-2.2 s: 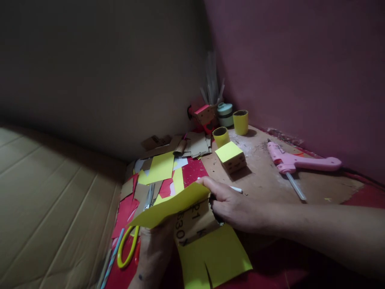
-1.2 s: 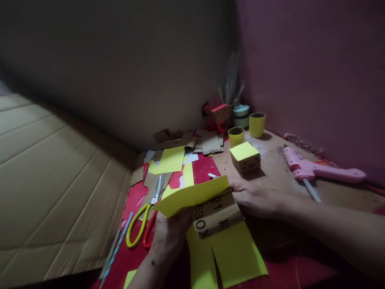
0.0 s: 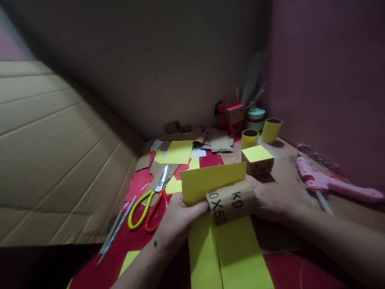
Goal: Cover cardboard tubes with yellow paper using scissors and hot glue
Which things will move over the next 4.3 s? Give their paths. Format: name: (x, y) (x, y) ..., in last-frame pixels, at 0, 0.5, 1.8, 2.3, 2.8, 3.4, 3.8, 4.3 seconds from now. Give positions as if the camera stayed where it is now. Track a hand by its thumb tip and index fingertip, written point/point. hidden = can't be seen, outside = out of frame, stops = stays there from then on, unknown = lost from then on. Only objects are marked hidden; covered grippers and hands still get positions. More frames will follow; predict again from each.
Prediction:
printed brown cardboard tube: (233, 202) (235, 195) (218, 206) (226, 204) (227, 204) (229, 200) (234, 192) (226, 207)
yellow paper sheet: (227, 235) (224, 231) (227, 234) (237, 231) (238, 231) (231, 239) (229, 236) (225, 247)
left hand: (217, 203)/(216, 190) (211, 200)/(215, 192) (204, 198)/(199, 189) unknown
right hand: (224, 204)/(211, 188) (222, 195)/(208, 183) (225, 204)/(208, 189) (226, 202)/(208, 188) (227, 200)/(208, 188) (222, 198)/(209, 189) (223, 187)/(211, 180) (218, 208)/(205, 196)

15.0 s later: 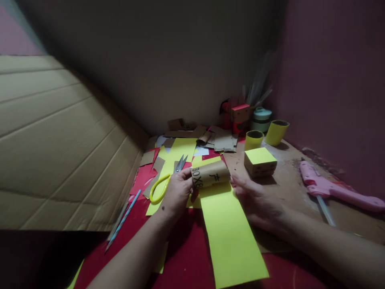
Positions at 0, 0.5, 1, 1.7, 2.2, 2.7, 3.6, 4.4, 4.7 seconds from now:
printed brown cardboard tube: (211, 176) (200, 168) (192, 164) (208, 184) (219, 187) (227, 185) (226, 195) (222, 216) (229, 225)
yellow paper sheet: (227, 225) (222, 210) (219, 200) (224, 197) (227, 201) (229, 201) (220, 182) (235, 216) (239, 209)
left hand: (205, 179)/(205, 177) (196, 170)/(195, 172) (190, 169)/(190, 170) (193, 178)/(198, 179) (205, 185)/(203, 169) (211, 181)/(209, 181) (211, 186)/(212, 181) (219, 198)/(226, 174) (224, 205)/(229, 200)
right hand: (229, 177)/(217, 180) (225, 214)/(209, 195) (225, 209)/(213, 179) (227, 188)/(218, 178) (225, 194)/(215, 180) (227, 183)/(219, 173) (225, 186)/(218, 180) (224, 201)/(220, 197) (223, 189)/(223, 197)

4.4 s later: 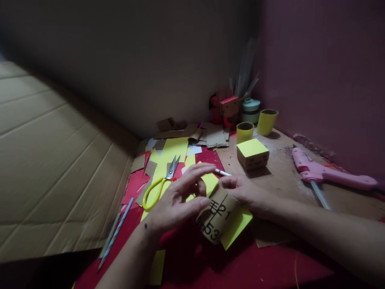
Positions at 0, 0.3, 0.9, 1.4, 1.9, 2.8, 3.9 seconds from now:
printed brown cardboard tube: (217, 216) (224, 225) (213, 185) (219, 186) (206, 175) (211, 167) (209, 170)
yellow paper sheet: (230, 214) (234, 206) (218, 193) (221, 198) (206, 183) (212, 175) (210, 178)
left hand: (211, 198)/(216, 171) (216, 205)/(222, 198) (208, 199)/(205, 193) (223, 211)/(223, 196) (204, 187)/(203, 181) (214, 178)/(216, 175) (214, 185)/(216, 170)
right hand: (218, 200)/(214, 196) (216, 187)/(217, 196) (224, 165)/(216, 174) (226, 164)/(211, 168) (224, 166)/(221, 175) (225, 170)/(226, 160) (226, 175)/(232, 174)

